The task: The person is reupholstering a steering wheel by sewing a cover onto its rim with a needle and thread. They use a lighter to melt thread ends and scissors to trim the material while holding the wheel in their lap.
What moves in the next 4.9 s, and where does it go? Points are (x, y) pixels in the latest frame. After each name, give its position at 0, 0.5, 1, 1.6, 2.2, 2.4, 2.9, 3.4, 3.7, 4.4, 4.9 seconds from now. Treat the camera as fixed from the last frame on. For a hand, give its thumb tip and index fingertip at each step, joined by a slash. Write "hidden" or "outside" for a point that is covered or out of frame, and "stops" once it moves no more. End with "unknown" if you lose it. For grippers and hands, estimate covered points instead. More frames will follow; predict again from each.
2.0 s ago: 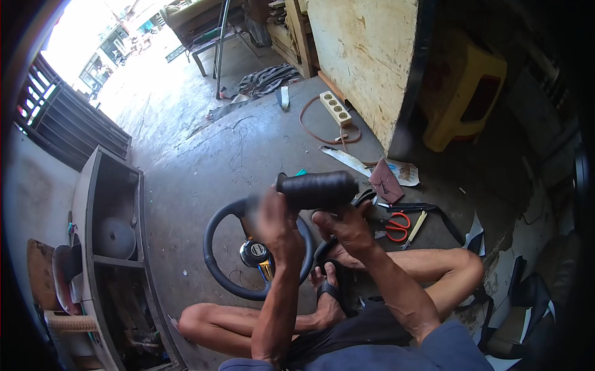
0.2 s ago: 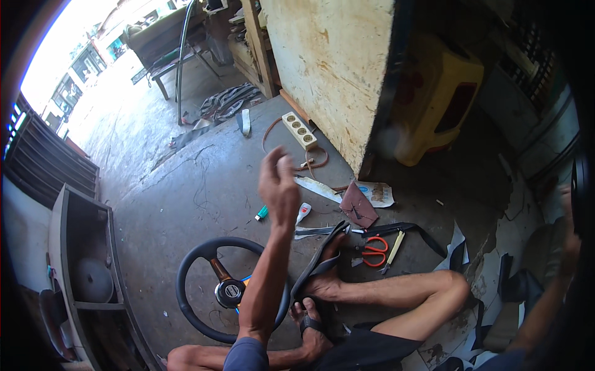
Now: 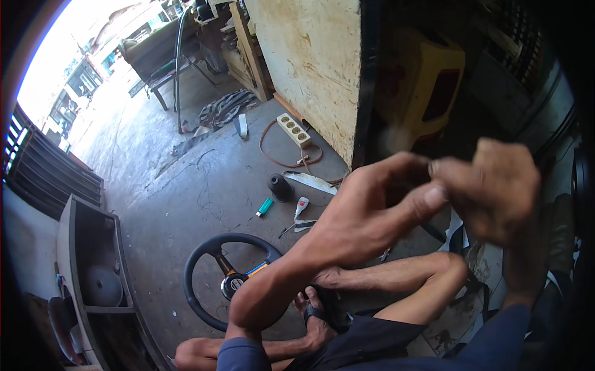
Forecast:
orange-handled scissors: (375, 239) (375, 239) (376, 233) (403, 233) (369, 208) (379, 207) (400, 246) stops
green lighter: (265, 207) (265, 207) (265, 207) (265, 207) (265, 207) (265, 207) (265, 207) (259, 238) (253, 240) (272, 244) (272, 243)
sewing needle: hidden hidden hidden hidden hidden (305, 114) (138, 129) (112, 168) (144, 186) (242, 228) (244, 232)
length of black thread: hidden hidden hidden hidden hidden hidden (188, 193) (163, 225) hidden hidden hidden
left hand: (403, 164)/(409, 165) (246, 128)/(253, 130) (274, 102)/(269, 107) (313, 86)/(305, 91) (319, 99)/(312, 100) (293, 103)/(282, 112) (121, 130)/(128, 137) (102, 168)/(107, 171) (145, 196)/(146, 191) (236, 242)/(234, 237) (237, 247)/(234, 242)
right hand: (451, 183)/(449, 167) (411, 174)/(409, 172) (364, 250)/(363, 231) (404, 240)/(405, 234) (368, 191)/(344, 210) (370, 205)/(375, 213) (273, 254)/(269, 250) (257, 240)/(256, 238) (252, 232)/(249, 245) (273, 227)/(265, 246) (273, 223)/(265, 242)

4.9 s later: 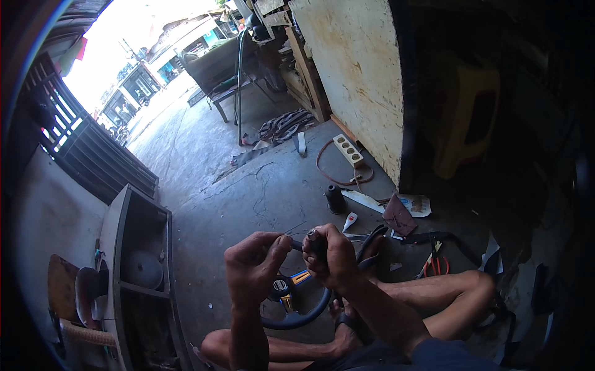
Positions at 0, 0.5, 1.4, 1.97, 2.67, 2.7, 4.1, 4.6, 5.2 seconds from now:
green lighter: (316, 241) (316, 243) (334, 236) (339, 218) stops
sewing needle: (294, 227) (295, 229) (279, 229) (278, 231) (293, 244) (293, 245) (317, 260) (332, 270) hidden
length of black thread: hidden hidden hidden (286, 260) (310, 261) (310, 261) hidden hidden hidden
left hand: (286, 239)/(284, 235) (286, 240)/(285, 236) (269, 238)/(270, 238) (270, 242)/(273, 241) (290, 259)/(293, 258) (290, 259)/(292, 258) (319, 277)/(316, 270) (324, 286)/(331, 278) (321, 278)/(321, 269)
right hand: (319, 226)/(310, 241) (319, 230)/(312, 243) (312, 234)/(309, 235) (303, 258)/(294, 255) (328, 252)/(323, 251) (322, 259)/(317, 258) (337, 254)/(331, 250) (338, 258)/(333, 253) (334, 272)/(338, 244)

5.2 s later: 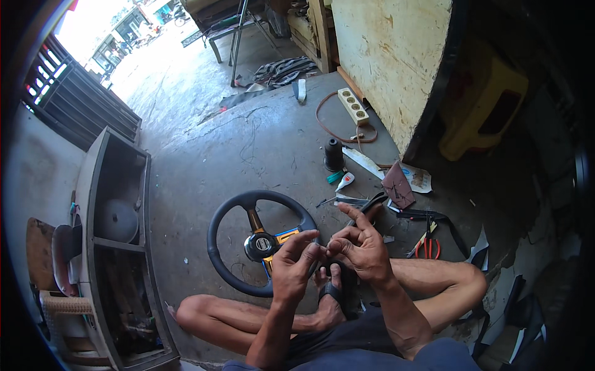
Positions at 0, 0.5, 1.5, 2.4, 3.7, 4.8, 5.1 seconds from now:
sewing needle: hidden hidden (325, 231) (222, 249) hidden hidden hidden
left hand: (317, 246)/(316, 235) (321, 246)/(324, 245) (327, 242)/(327, 240) (232, 265)/(229, 253) (280, 232)/(282, 226) (282, 237)/(281, 233) (280, 237)/(279, 231)
right hand: (334, 242)/(339, 208) (329, 256)/(328, 229) (330, 257)/(341, 212) (308, 216)/(310, 211) (282, 223)/(285, 222) (282, 227)/(285, 226) unknown

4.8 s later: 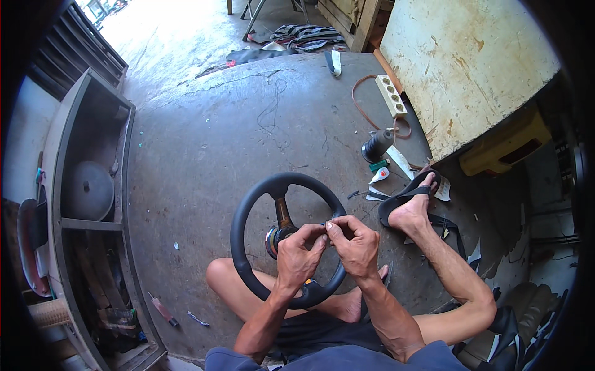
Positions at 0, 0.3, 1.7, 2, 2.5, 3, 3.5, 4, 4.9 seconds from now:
left hand: (325, 236)/(323, 230) (324, 236)/(322, 228) (320, 237)/(319, 229) (319, 237)/(318, 230) (319, 237)/(318, 230) (318, 238)/(318, 232) (319, 238)/(318, 231) (315, 239)/(317, 234) (313, 241)/(316, 233)

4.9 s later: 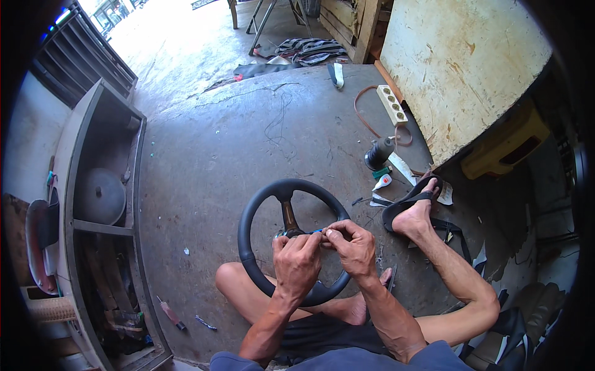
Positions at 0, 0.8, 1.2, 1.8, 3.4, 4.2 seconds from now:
length of black thread: hidden (329, 228) (359, 214) hidden hidden hidden
left hand: (317, 244)/(320, 236) (308, 244)/(312, 239) (310, 243)/(320, 237) (377, 231)/(379, 205) (297, 113)/(298, 114) (289, 94)/(289, 92)
right hand: (330, 230)/(326, 231) (369, 210)/(365, 208) (403, 217)/(402, 207) (431, 224)/(427, 223) (569, 208)/(565, 209) (391, 276)/(391, 278)

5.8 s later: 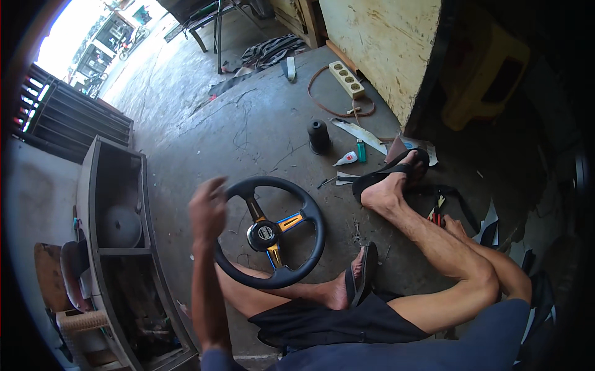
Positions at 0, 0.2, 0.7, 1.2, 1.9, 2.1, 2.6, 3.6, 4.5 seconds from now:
orange-handled scissors: (438, 215) (438, 216) (459, 179) (328, 181) (275, 172) (289, 174) (416, 166) (417, 181) (417, 181)
green lighter: (362, 151) (362, 151) (362, 151) (362, 151) (362, 151) (362, 151) (362, 151) (323, 202) (300, 233)
length of black thread: hidden hidden (284, 156) (277, 152) (264, 152) hidden hidden hidden (281, 233)
left hand: (211, 199)/(212, 187) (261, 169)/(254, 163) (262, 166)/(262, 170) (256, 147)/(256, 147) (260, 152)/(253, 149) (257, 156)/(250, 154) (242, 209)/(229, 205) (270, 226)/(273, 226) (279, 237)/(283, 236)
right hand: (434, 227)/(444, 220) (432, 227)/(441, 219) (463, 190)/(462, 187) (337, 193)/(337, 192) (277, 168)/(281, 181) (293, 173)/(291, 178) (422, 162)/(430, 166) (317, 192)/(315, 193) (304, 214)/(292, 235)

